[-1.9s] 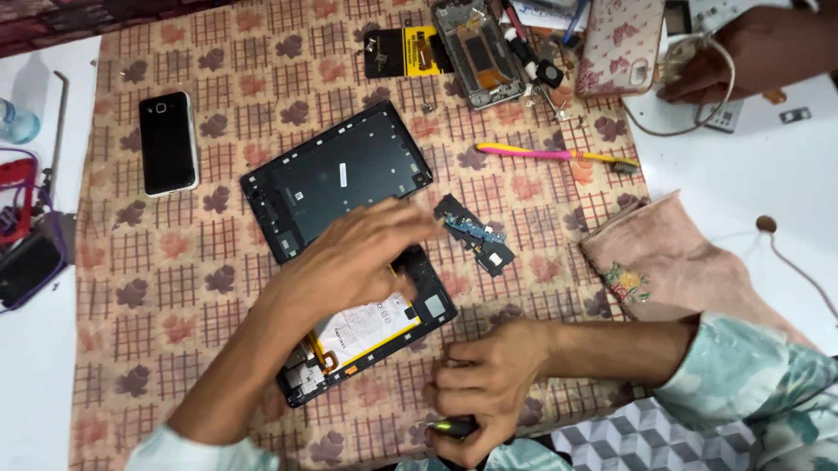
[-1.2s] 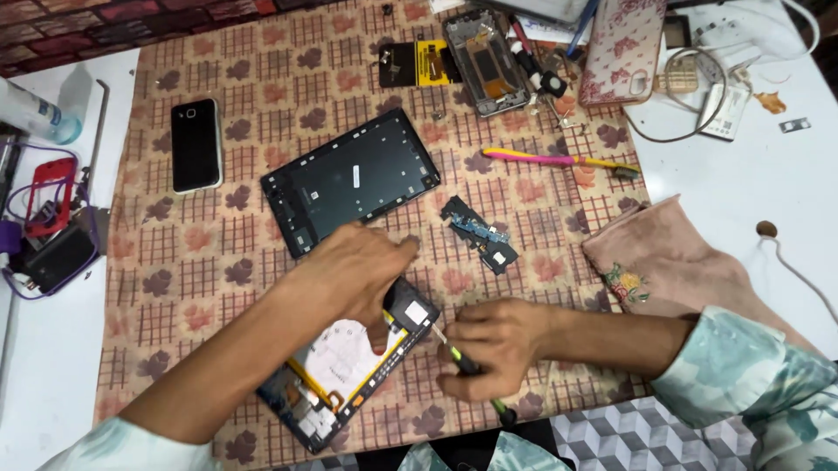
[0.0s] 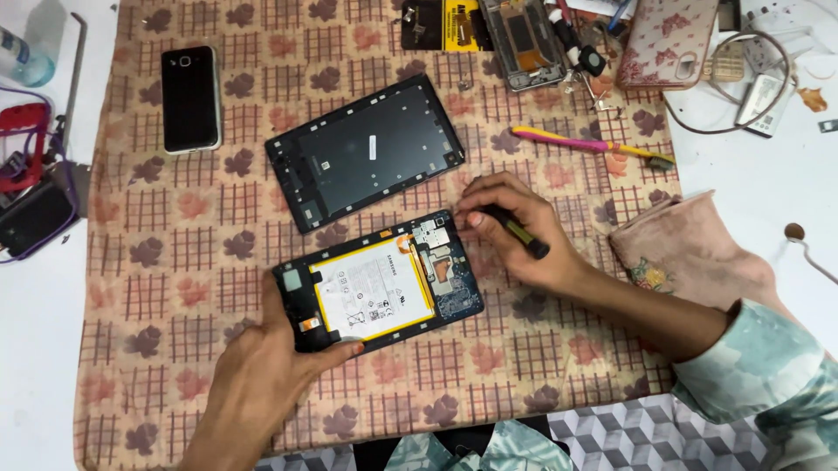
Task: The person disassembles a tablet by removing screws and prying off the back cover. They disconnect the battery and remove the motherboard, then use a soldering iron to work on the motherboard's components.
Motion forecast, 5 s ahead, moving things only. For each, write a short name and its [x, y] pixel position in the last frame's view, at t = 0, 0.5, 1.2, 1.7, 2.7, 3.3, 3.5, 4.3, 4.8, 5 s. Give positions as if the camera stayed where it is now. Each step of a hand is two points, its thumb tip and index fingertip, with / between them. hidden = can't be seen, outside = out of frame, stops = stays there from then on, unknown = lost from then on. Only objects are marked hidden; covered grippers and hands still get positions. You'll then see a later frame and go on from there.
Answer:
black and green precision screwdriver: [511, 226] [452, 158] [452, 165] [434, 203] [425, 172] [418, 186] [422, 186] [421, 187] [420, 189] [411, 189]
left hand: [342, 349]/[258, 282] [423, 258]/[410, 206] [428, 253]/[411, 210] [428, 251]/[408, 216] [428, 252]/[410, 210] [398, 220]/[405, 205] [405, 217]/[404, 209] [404, 224]/[407, 214] [405, 220]/[403, 227] [407, 223]/[404, 217]
right hand: [471, 220]/[463, 205] [440, 187]/[475, 95] [440, 188]/[462, 135] [422, 218]/[424, 190] [426, 200]/[420, 144] [423, 202]/[414, 154] [423, 200]/[416, 155] [421, 203]/[416, 160] [417, 207]/[416, 161] [417, 219]/[408, 163]

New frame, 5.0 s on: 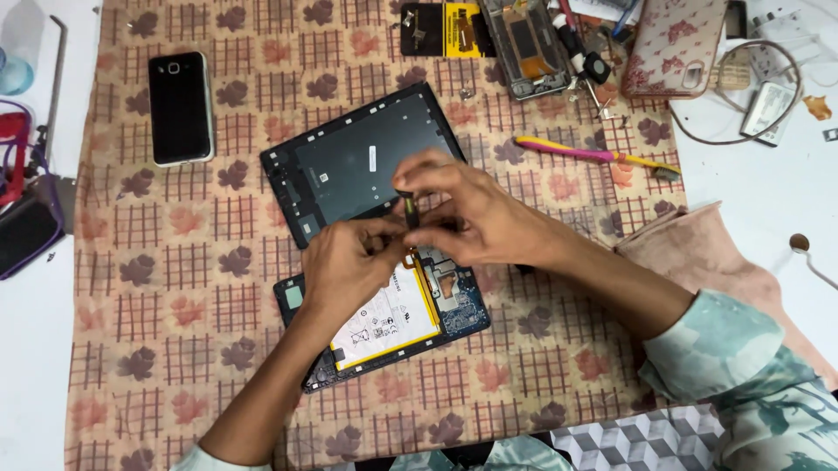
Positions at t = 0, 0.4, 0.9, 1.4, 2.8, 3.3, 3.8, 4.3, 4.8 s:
opened tablet with white and yellow battery: [382, 313] [392, 312] [393, 313] [387, 309] [384, 307] [385, 299] [384, 296] [385, 295] [373, 313]
black and green precision screwdriver: [410, 213] [420, 218] [420, 231] [416, 228] [410, 208] [466, 136] [452, 145] stops
left hand: [406, 243]/[402, 235] [408, 243]/[400, 248] [411, 246]/[404, 243] [404, 243]/[404, 233] [389, 248]/[402, 229] [412, 257]/[414, 238] [454, 285]/[407, 233] [444, 289]/[409, 251] [424, 342]/[376, 233]
right hand: [416, 243]/[406, 188] [423, 233]/[413, 187] [416, 243]/[400, 201] [421, 245]/[405, 206] [409, 239]/[394, 182] [455, 167]/[481, 82] [442, 170]/[465, 93] [442, 169]/[456, 107] [449, 163]/[449, 121]

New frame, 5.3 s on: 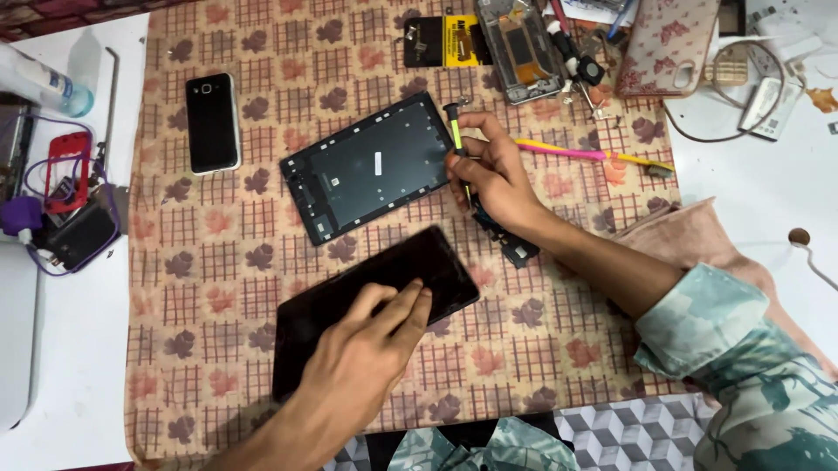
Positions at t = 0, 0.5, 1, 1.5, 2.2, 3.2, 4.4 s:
opened tablet with white and yellow battery: [375, 311] [382, 289] [388, 307] stops
black and green precision screwdriver: [458, 147] [459, 146] [454, 160] [433, 212] [422, 224] [411, 214] [462, 149]
left hand: [392, 344]/[419, 295] [371, 319]/[394, 293] [404, 281]/[412, 248] [416, 274]/[412, 246] [416, 274]/[412, 247] [399, 249]/[405, 236] [443, 278]/[412, 216]
right hand: [453, 161]/[454, 128] [456, 160]/[457, 126] [440, 183]/[468, 116] [422, 235]/[442, 192] [419, 247]/[413, 201] [418, 247]/[405, 190] [457, 182]/[467, 102]

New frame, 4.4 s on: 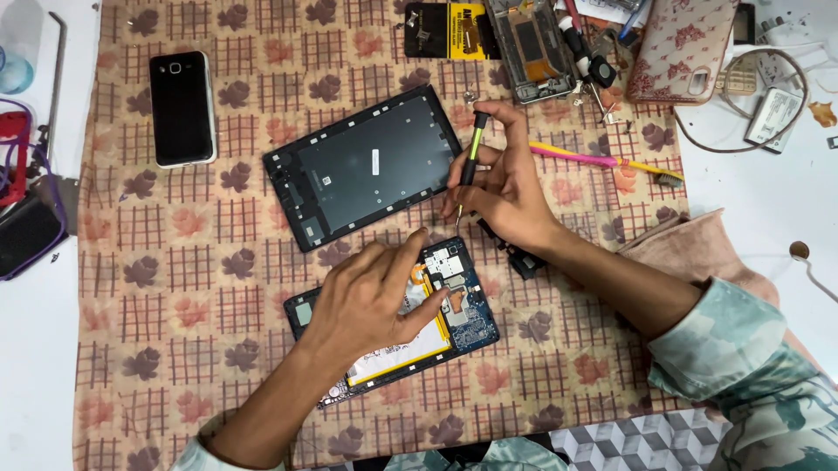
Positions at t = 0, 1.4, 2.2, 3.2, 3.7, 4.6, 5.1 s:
opened tablet with white and yellow battery: [392, 321] [401, 334] [354, 364] [362, 319] [369, 323] stops
black and green precision screwdriver: [471, 157] [469, 170] [494, 153] [514, 144] [505, 190] [455, 292] [539, 157]
small blue circuit board: [528, 236] [528, 236] [528, 236] [528, 236] [502, 229] [425, 260] [438, 245]
left hand: [452, 295]/[418, 228] [472, 364]/[429, 272] [346, 296]/[330, 278] [354, 375]/[280, 360] [414, 327]/[395, 298] [415, 272]/[434, 242] [418, 259]/[423, 237]
right hand: [464, 192]/[480, 108] [460, 204]/[474, 120] [483, 186]/[518, 99] [493, 155]/[499, 162] [516, 224]/[522, 215] [453, 269]/[443, 254] [502, 154]/[503, 186]

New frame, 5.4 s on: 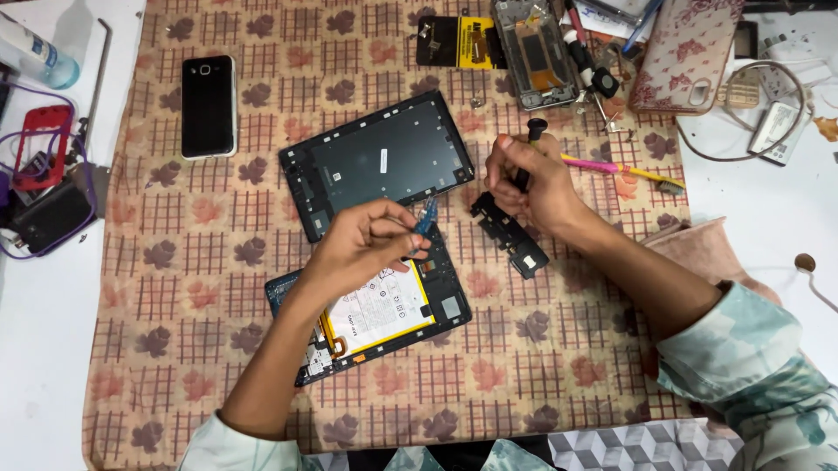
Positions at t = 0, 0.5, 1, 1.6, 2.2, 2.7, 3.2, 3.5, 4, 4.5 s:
opened tablet with white and yellow battery: [369, 310] [369, 310] [369, 310] [374, 310] [362, 353] [312, 412] [414, 312] [418, 297] [422, 294] [423, 289]
black and green precision screwdriver: [528, 154] [514, 160] [484, 205] [468, 252] [443, 300] [445, 351] [535, 174] [511, 169] [525, 275] hidden
small blue circuit board: [423, 225] [420, 238] [310, 235] [419, 270] hidden hidden [282, 300] hidden hidden hidden
left hand: [412, 239]/[417, 226] [408, 266]/[410, 239] [316, 257]/[313, 241] [403, 292]/[401, 272] [336, 387]/[334, 393] [342, 395]/[319, 414] [336, 335]/[290, 340] [338, 309]/[311, 322] [403, 266]/[371, 273] [376, 257]/[377, 249]
right hand: [506, 141]/[501, 184] [486, 182]/[476, 178] [493, 220]/[465, 203] [454, 274]/[436, 235] [446, 329]/[420, 286] [445, 381]/[414, 367] [486, 207]/[486, 199] [510, 202]/[499, 186] [517, 287]/[525, 281] [804, 338]/[818, 336]

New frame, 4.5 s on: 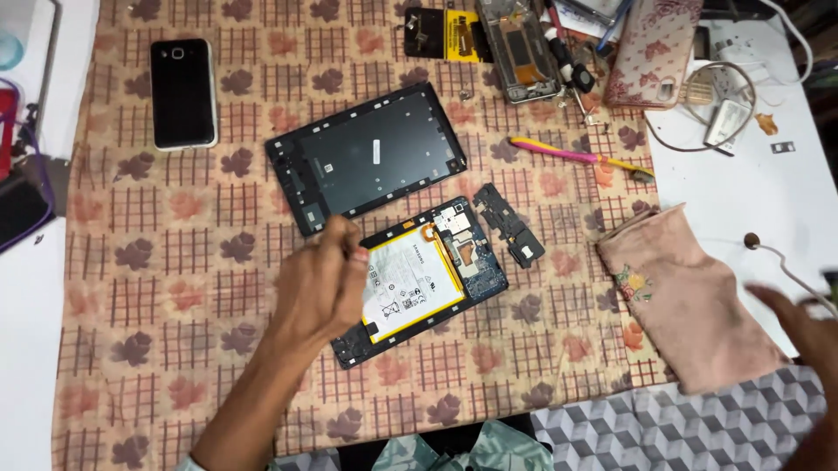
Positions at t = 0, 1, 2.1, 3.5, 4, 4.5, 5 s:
black and green precision screwdriver: hidden hidden [398, 264] [381, 230] [384, 238] [402, 245] [398, 244]
small blue circuit board: hidden [412, 232] [411, 196] stops
black soldering iron with white cord: hidden [666, 218] [470, 284] [572, 194] [571, 217] [562, 233] [555, 202]
left hand: [357, 252]/[355, 243] [433, 277]/[389, 203] [439, 275]/[439, 252] [407, 242]/[437, 233] [409, 260]/[438, 244] [424, 256]/[419, 232] [427, 268]/[436, 247]
right hand: [740, 307]/[750, 305] [709, 215]/[715, 208] [446, 254]/[426, 230] [528, 199]/[524, 190] [515, 228]/[523, 229] [509, 246]/[518, 245] [512, 212]/[517, 217]

